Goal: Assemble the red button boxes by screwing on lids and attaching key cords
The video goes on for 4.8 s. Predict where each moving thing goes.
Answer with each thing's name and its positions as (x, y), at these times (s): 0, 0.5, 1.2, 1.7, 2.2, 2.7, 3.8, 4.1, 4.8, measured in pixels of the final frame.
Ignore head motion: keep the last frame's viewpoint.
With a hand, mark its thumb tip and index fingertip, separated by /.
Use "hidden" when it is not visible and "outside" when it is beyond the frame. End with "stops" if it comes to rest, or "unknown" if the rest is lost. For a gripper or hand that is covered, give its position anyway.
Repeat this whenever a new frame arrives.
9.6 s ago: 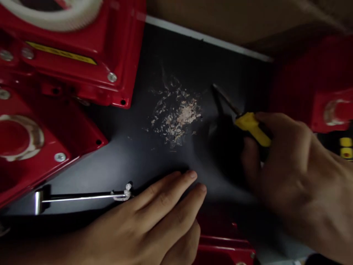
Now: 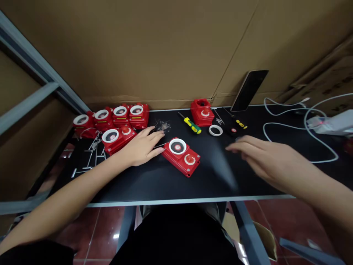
green and yellow screwdriver: (190, 124) (190, 124) (192, 124) (196, 119) (252, 110) (216, 119) (231, 112) (237, 125) (224, 127)
red button box with white ring: (181, 157) (182, 155) (173, 158) (171, 155) (173, 156) (174, 158) (175, 159) (178, 162) (175, 158)
left hand: (165, 149)/(164, 136) (173, 157)/(175, 133) (168, 171)/(169, 148) (166, 166)/(166, 146) (168, 169)/(169, 145) (168, 167)/(171, 147) (169, 169)/(171, 148) (170, 173)/(173, 149) (162, 176)/(168, 145)
right hand: (243, 156)/(227, 154) (203, 133)/(197, 134) (200, 129)/(199, 127) (199, 122)/(201, 123) (274, 73)/(250, 94) (225, 79)/(216, 102) (247, 73)/(227, 106) (232, 79)/(236, 125) (228, 93)/(228, 128)

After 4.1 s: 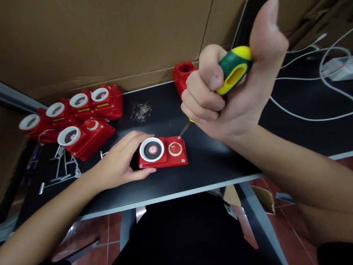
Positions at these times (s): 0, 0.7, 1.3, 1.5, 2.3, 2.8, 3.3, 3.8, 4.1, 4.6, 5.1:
green and yellow screwdriver: (227, 79) (196, 90) (173, 143) (187, 132) (204, 118) (205, 122) stops
red button box with white ring: (163, 152) (160, 148) (160, 152) (168, 142) (156, 124) stops
metal T-shaped key: (104, 154) hidden hidden hidden (127, 170) (141, 150) (149, 154) (149, 155) (148, 154) (145, 151) (148, 151)
white cord: hidden hidden hidden (140, 150) (142, 142) (128, 144) (144, 149) (152, 153) (153, 156) stops
left hand: (154, 169)/(154, 139) (148, 173)/(148, 135) (137, 161)/(144, 150) (133, 153)/(139, 145) (141, 155)/(133, 153) (142, 145)/(132, 151) (150, 153)/(151, 150) (152, 159)/(148, 154) (154, 162)/(149, 157) (154, 159)/(154, 157) (152, 158)/(153, 156)

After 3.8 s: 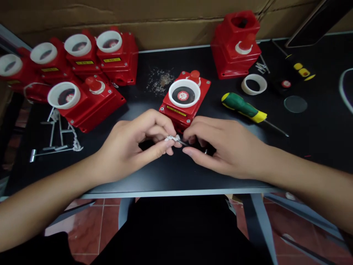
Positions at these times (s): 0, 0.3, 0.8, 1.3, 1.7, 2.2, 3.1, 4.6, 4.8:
white cord: (174, 138) (178, 143) (178, 143) (178, 144) (180, 143) (180, 147) stops
left hand: (175, 146)/(172, 140) (179, 152)/(175, 144) (178, 147)/(179, 144) (174, 145)/(177, 144) (173, 145)/(173, 145) (174, 147)/(177, 146) (172, 145)/(171, 152) (171, 148)/(171, 149) (166, 149)/(167, 150)
right hand: (184, 149)/(185, 147) (179, 148)/(177, 147) (190, 140)/(185, 146) (193, 140)/(194, 148) (182, 150)/(179, 145) (188, 138)/(185, 147) (185, 148)/(174, 147) (193, 142)/(198, 148) (201, 144)/(201, 149)

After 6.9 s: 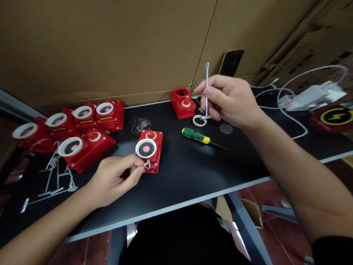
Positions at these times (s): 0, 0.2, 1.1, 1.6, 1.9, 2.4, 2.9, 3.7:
white cord: (147, 165) (148, 166) (146, 168) (146, 168) (147, 167) (128, 178) (133, 189) (133, 189)
left hand: (140, 166)/(140, 173) (140, 166)/(140, 173) (141, 167)/(141, 175) (142, 168)/(141, 176) (143, 168)/(143, 174) (99, 202)/(107, 210) unknown
right hand: (197, 90)/(194, 97) (210, 76)/(206, 90) (203, 95)/(199, 95) (206, 104)/(199, 106) (209, 98)/(204, 97) (183, 129)/(171, 126) (161, 159)/(146, 150) (162, 163)/(160, 132)

